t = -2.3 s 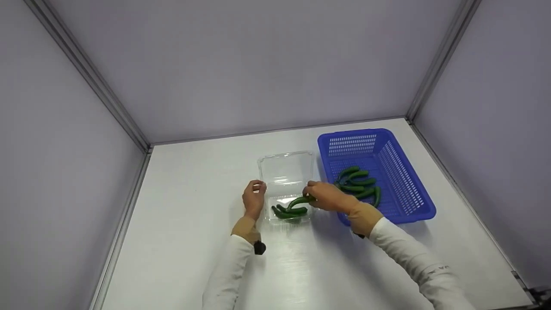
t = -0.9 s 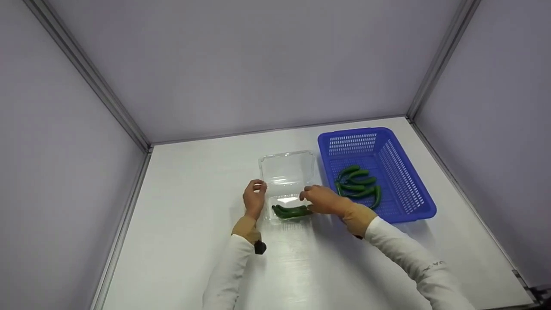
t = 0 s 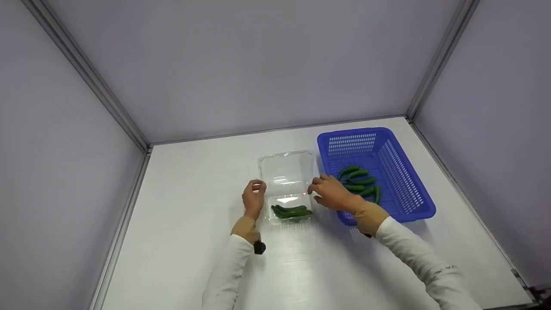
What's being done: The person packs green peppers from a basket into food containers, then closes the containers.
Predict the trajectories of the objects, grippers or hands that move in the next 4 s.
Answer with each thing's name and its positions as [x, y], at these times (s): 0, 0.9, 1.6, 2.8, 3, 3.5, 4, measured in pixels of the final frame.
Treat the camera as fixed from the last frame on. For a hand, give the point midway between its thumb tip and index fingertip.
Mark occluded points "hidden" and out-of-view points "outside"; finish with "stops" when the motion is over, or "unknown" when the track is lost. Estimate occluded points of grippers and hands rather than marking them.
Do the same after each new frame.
green pepper: [377, 195] [377, 195] hidden [376, 204] [375, 206] [371, 200] [365, 194]
right hand: [311, 194] [337, 182] [361, 187] [374, 198] [374, 203] [371, 197] [366, 193]

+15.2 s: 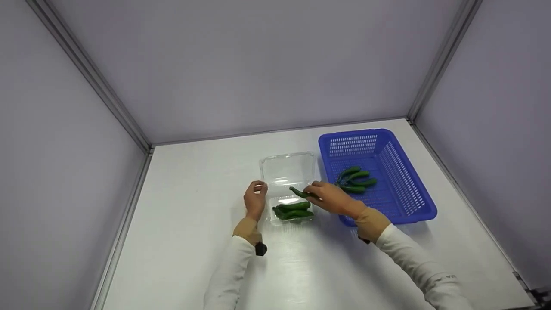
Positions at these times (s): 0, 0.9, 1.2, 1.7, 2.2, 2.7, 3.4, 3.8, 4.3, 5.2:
green pepper: [302, 194] [293, 204] [293, 197] stops
right hand: [306, 195] [301, 204] [302, 203] [305, 201] [314, 192] [326, 180] [352, 188] [357, 192] stops

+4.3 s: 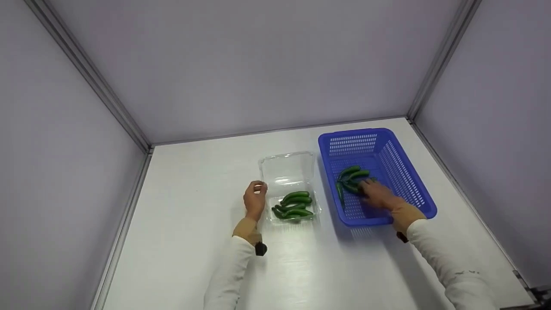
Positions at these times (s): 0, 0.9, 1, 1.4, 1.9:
green pepper: [355, 189] [356, 190] [356, 189] [355, 185] [342, 181]
right hand: [360, 193] [360, 193] [361, 191] [360, 186] [348, 183]

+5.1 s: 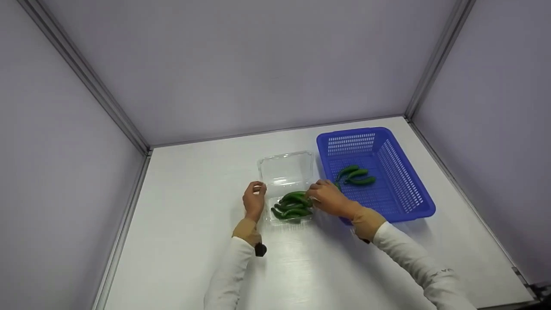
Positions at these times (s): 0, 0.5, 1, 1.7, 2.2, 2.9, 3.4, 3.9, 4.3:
green pepper: [338, 187] [338, 187] [338, 187] [338, 187] [341, 192] [345, 195] [345, 188] [340, 178] [333, 176]
right hand: [309, 198] [319, 189] [329, 183] [338, 192] [341, 201] [351, 203] [349, 197] [348, 186] [340, 185]

